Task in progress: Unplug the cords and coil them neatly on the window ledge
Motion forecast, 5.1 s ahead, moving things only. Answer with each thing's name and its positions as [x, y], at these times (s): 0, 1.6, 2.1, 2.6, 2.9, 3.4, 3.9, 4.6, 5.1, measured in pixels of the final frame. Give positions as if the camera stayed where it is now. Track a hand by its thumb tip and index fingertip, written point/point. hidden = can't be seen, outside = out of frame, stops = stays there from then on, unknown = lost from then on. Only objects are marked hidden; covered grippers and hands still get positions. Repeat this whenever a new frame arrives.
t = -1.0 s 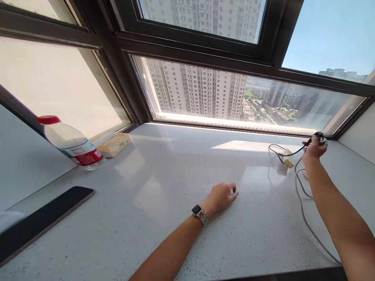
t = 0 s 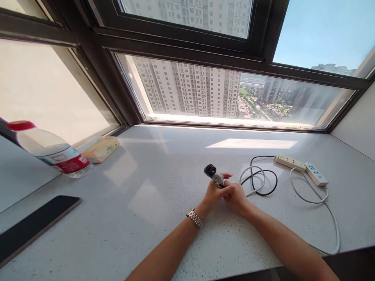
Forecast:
yellow power strip with black cord: [291, 163] [321, 168] [329, 171] [328, 170] [328, 170] [322, 169] [327, 171] [312, 172] [312, 171]
white power strip with grey cord: [316, 174] [332, 168] [342, 169] [340, 168] [341, 168] [331, 161] [336, 164] stops
right hand: [220, 190]/[220, 191] [309, 179]/[311, 184] [214, 212]/[216, 192] [219, 206]/[226, 208] [224, 204]/[228, 204] [254, 178]/[261, 183] [246, 185]/[244, 180] [242, 200]/[252, 211] [243, 183]/[245, 200]

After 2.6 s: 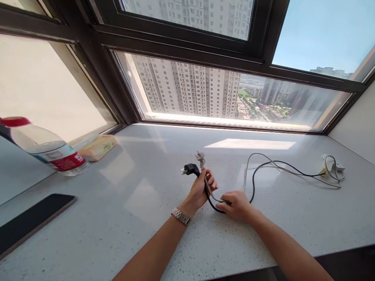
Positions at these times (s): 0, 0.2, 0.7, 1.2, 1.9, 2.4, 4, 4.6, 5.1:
yellow power strip with black cord: [325, 170] [325, 170] [319, 170] [324, 171] [309, 172] [309, 172] [260, 176] [224, 190] [229, 209]
white power strip with grey cord: [337, 168] [337, 168] [328, 162] [332, 164] [334, 163] [334, 162] [315, 176] [303, 172] [294, 162]
left hand: [205, 164]/[210, 175] [183, 157]/[185, 172] unknown
right hand: [217, 206]/[224, 208] [222, 205]/[226, 205] [252, 179]/[259, 183] [244, 185]/[243, 180] [240, 199]/[250, 211] [241, 183]/[243, 200] [237, 206]/[252, 211] [260, 154]/[253, 167] [269, 147]/[252, 149]

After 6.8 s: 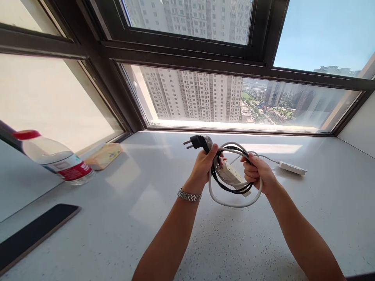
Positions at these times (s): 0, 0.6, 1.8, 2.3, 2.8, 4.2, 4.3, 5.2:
yellow power strip with black cord: [233, 176] [238, 191] [250, 196] [250, 189] [253, 199] [217, 163] [210, 158] [192, 152]
white power strip with grey cord: [292, 169] [292, 167] [296, 171] [261, 217] [265, 207] [283, 156] [274, 153] [255, 152]
left hand: [218, 143]/[217, 154] [245, 169]/[239, 180] [264, 197]/[266, 184] [255, 170]/[255, 176] [269, 196]/[256, 210] [193, 150]/[191, 153] [185, 147]/[181, 153] [226, 179]/[228, 172]
right hand: [249, 154]/[242, 162] [248, 188]/[253, 192] [255, 209]/[250, 182] [254, 195]/[252, 179] [253, 204]/[258, 187] [252, 162]/[251, 168] [252, 162]/[251, 168] [251, 166]/[259, 177]

